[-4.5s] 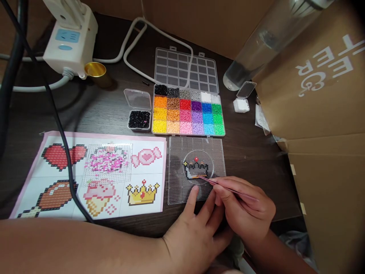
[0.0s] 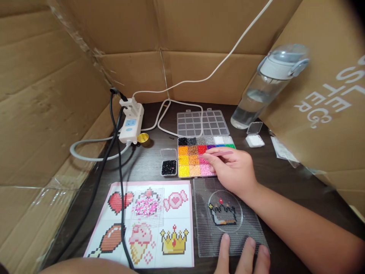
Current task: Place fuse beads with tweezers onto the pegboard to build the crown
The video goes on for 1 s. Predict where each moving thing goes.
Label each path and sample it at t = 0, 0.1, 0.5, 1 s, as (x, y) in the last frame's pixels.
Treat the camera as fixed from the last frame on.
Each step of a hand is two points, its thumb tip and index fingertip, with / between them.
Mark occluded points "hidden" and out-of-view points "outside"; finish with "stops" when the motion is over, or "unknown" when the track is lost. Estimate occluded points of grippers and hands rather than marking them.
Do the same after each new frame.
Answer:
pink tweezers: (217, 154) (226, 155) (276, 227) (265, 237)
right hand: (206, 154)/(205, 156) (213, 154)/(211, 156) (260, 221)/(254, 217) (254, 235)/(247, 226)

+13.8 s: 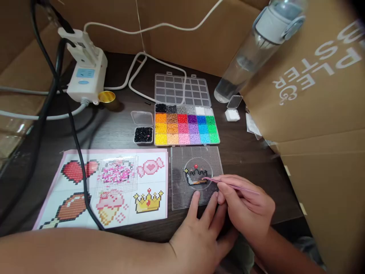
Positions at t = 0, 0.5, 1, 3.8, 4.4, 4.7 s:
pink tweezers: (232, 186) (228, 190) (229, 190) (204, 123) (230, 192) (230, 191)
left hand: (231, 250)/(241, 227) (230, 249)/(241, 226) (229, 249)/(241, 227) (228, 226)/(227, 206) (231, 249)/(239, 228) (229, 250)/(239, 227)
right hand: (222, 185)/(218, 181) (219, 188)/(214, 185) (219, 189)/(213, 185) (192, 123)/(189, 126) (223, 192)/(218, 189) (222, 191)/(217, 187)

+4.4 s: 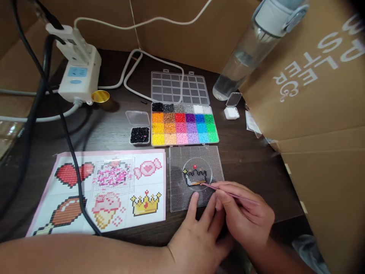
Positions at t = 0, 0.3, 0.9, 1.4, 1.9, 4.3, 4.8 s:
pink tweezers: (229, 193) (229, 192) (229, 192) (228, 192) (228, 192) (186, 125) (185, 125)
right hand: (222, 193)/(217, 190) (221, 192)/(216, 188) (218, 192)/(214, 186) (218, 192)/(214, 186) (219, 192)/(215, 187) (176, 125)/(175, 126) (175, 125)/(174, 127)

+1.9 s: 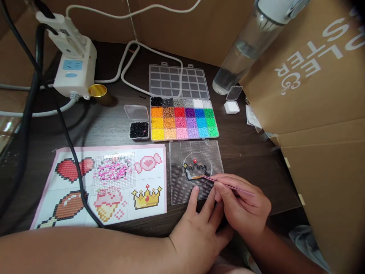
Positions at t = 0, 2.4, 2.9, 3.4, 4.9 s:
pink tweezers: (228, 185) (186, 119) (184, 119) (202, 119) (229, 185)
right hand: (219, 185)/(214, 180) (175, 119)/(174, 120) (174, 119)/(173, 121) (189, 118)/(186, 118) (219, 186)/(217, 181)

